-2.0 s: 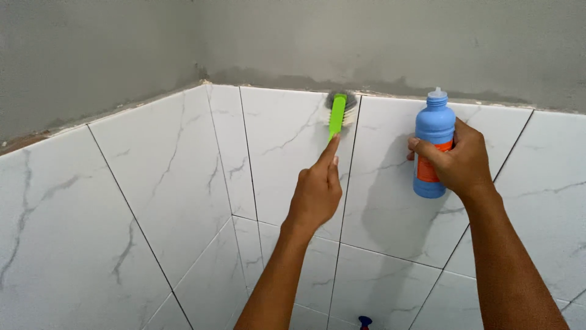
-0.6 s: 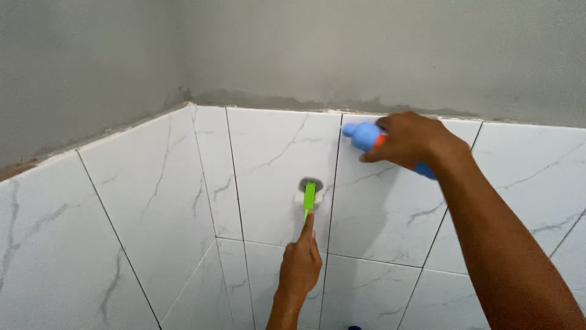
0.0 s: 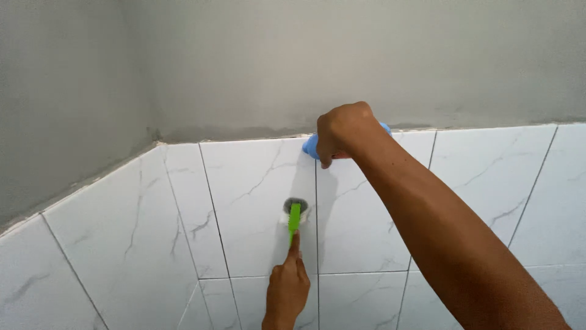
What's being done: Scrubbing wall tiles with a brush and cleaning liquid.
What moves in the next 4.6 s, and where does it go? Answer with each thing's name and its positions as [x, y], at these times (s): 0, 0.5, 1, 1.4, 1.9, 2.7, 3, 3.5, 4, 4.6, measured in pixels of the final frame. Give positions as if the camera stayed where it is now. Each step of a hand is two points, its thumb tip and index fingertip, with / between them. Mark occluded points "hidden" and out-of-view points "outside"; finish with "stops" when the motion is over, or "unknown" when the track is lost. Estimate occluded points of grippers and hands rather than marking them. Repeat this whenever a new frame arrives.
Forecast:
green scrub brush: [293, 224] [299, 183] [293, 170] [293, 192] [298, 248] [295, 217] [301, 256] [300, 244] [301, 216] [300, 223]
blue cleaner bottle with orange label and clear nozzle: [346, 142] [359, 160] [369, 182] [367, 187] [360, 193] [360, 227] stops
left hand: [300, 258]/[294, 230] [307, 219]/[302, 193] [304, 209]/[299, 184] [304, 225]/[296, 199] [309, 277]/[301, 251] [308, 252]/[300, 225] [312, 284]/[303, 257] [311, 276]/[304, 251] [313, 251]/[305, 224] [313, 257]/[304, 231]
right hand: [328, 167]/[340, 156] [337, 166]/[351, 154] [348, 184]/[363, 169] [346, 185]/[367, 185] [343, 191]/[361, 192] [346, 224]/[357, 222] [347, 224]/[358, 223] [350, 223]/[359, 220] [353, 223]/[360, 222] [351, 226]/[365, 226]

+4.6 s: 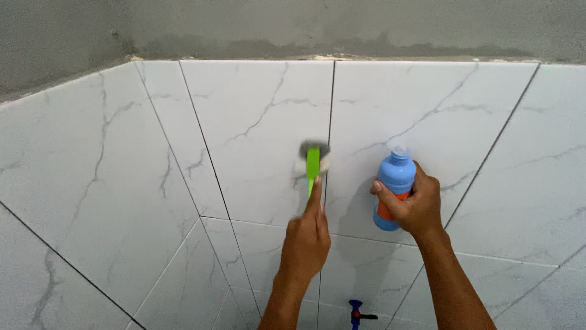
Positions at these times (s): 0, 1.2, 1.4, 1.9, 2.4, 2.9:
green scrub brush: [312, 171] [317, 191] [322, 198] [328, 184] [323, 186] [312, 184]
blue cleaner bottle with orange label and clear nozzle: [393, 188] [398, 189] [389, 234] [339, 262] [320, 250] [304, 245]
left hand: [322, 213]/[317, 182] [332, 233]/[322, 200] [330, 231]/[325, 199] [329, 217]/[340, 187] [151, 294]/[145, 250] outside
right hand: [377, 183]/[395, 185] [379, 185]/[392, 179] [376, 220]/[379, 219] [337, 242]/[336, 249] [316, 231]/[319, 239] [298, 224]/[303, 233]

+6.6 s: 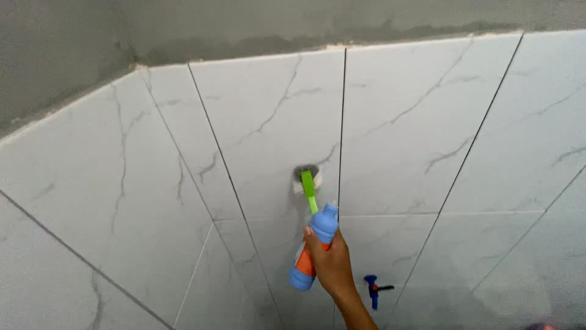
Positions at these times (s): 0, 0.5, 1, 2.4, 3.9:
green scrub brush: [309, 192] [317, 149] [306, 155] [287, 180] [296, 214]
blue cleaner bottle with orange label and clear nozzle: [314, 248] [320, 205] [310, 214] [293, 234] [225, 252]
right hand: [307, 224]/[311, 235] [311, 188]/[318, 191] [304, 197]/[308, 202] [289, 217]/[291, 219] [298, 251]/[299, 223]

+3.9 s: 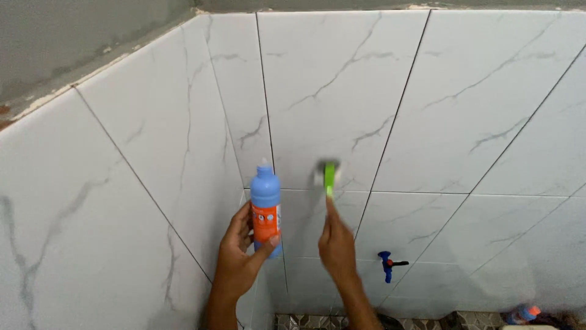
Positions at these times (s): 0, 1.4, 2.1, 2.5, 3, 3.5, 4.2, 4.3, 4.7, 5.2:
green scrub brush: [329, 183] [325, 134] [322, 83] [327, 160] [313, 185] [289, 182] [287, 186] [289, 150] [286, 188] [285, 133]
blue cleaner bottle with orange label and clear nozzle: [266, 213] [257, 199] [254, 201] [258, 201] [250, 180] [253, 178] [243, 177] [246, 182] [245, 180] [247, 186]
left hand: [278, 236]/[255, 199] [272, 226]/[245, 189] [271, 227]/[244, 189] [273, 228]/[245, 190] [261, 203]/[240, 169] [259, 188]/[252, 171] [245, 188]/[251, 172] [246, 189]/[252, 172] [247, 188]/[254, 172] [247, 191]/[255, 177]
right hand: [329, 219]/[332, 193] [326, 179]/[328, 150] [322, 138]/[323, 106] [323, 197]/[327, 169] [310, 213]/[314, 189] [288, 214]/[289, 190] [286, 218]/[287, 192] [290, 192]/[289, 162] [287, 219]/[290, 197] [285, 175]/[290, 148]

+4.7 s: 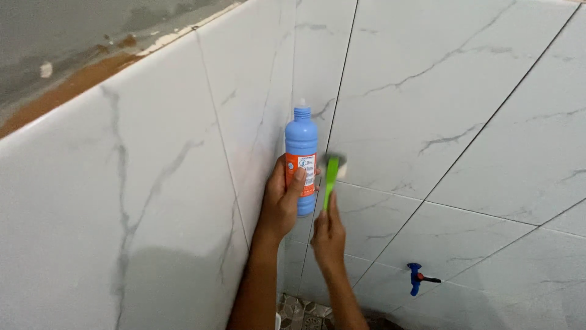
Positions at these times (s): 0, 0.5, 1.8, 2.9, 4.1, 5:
green scrub brush: [331, 179] [347, 122] [340, 148] [362, 66] [383, 88] [353, 180]
blue cleaner bottle with orange label and clear nozzle: [301, 162] [301, 169] [308, 172] [307, 173] [310, 175] [304, 175]
left hand: [304, 170]/[310, 156] [302, 174]/[308, 161] [313, 183]/[306, 165] [314, 183]/[307, 166] [316, 185]/[311, 168] [311, 187]/[304, 169]
right hand: [327, 210]/[332, 189] [338, 166]/[349, 139] [336, 181]/[343, 156] [351, 121]/[361, 90] [371, 142]/[374, 119] [353, 209]/[346, 194]

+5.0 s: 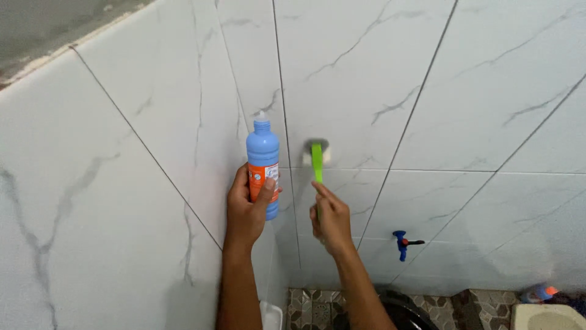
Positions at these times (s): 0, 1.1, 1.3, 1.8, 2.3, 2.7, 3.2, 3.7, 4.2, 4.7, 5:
green scrub brush: [317, 164] [360, 144] [361, 134] [344, 161] [373, 90] [387, 95] [383, 162] [386, 169] [400, 120] [410, 108] [367, 200]
blue cleaner bottle with orange label and clear nozzle: [264, 170] [268, 174] [266, 171] [265, 170] [266, 175] [270, 173] [263, 171] [267, 169] [267, 172] [272, 177] [281, 187]
left hand: [271, 181]/[264, 164] [276, 184]/[266, 166] [275, 182]/[265, 164] [274, 183]/[263, 165] [277, 184]/[264, 166] [278, 186]/[266, 169] [271, 181]/[268, 171] [276, 179]/[269, 166] [276, 181]/[270, 168] [281, 187]/[273, 171] [290, 196]/[286, 183]
right hand: [321, 193]/[313, 179] [352, 183]/[357, 163] [355, 173]/[360, 152] [348, 197]/[350, 176] [368, 144]/[374, 119] [381, 144]/[387, 120] [381, 193]/[386, 173] [383, 198]/[390, 179] [395, 165]/[401, 144] [401, 157]/[408, 133] [366, 227]/[371, 210]

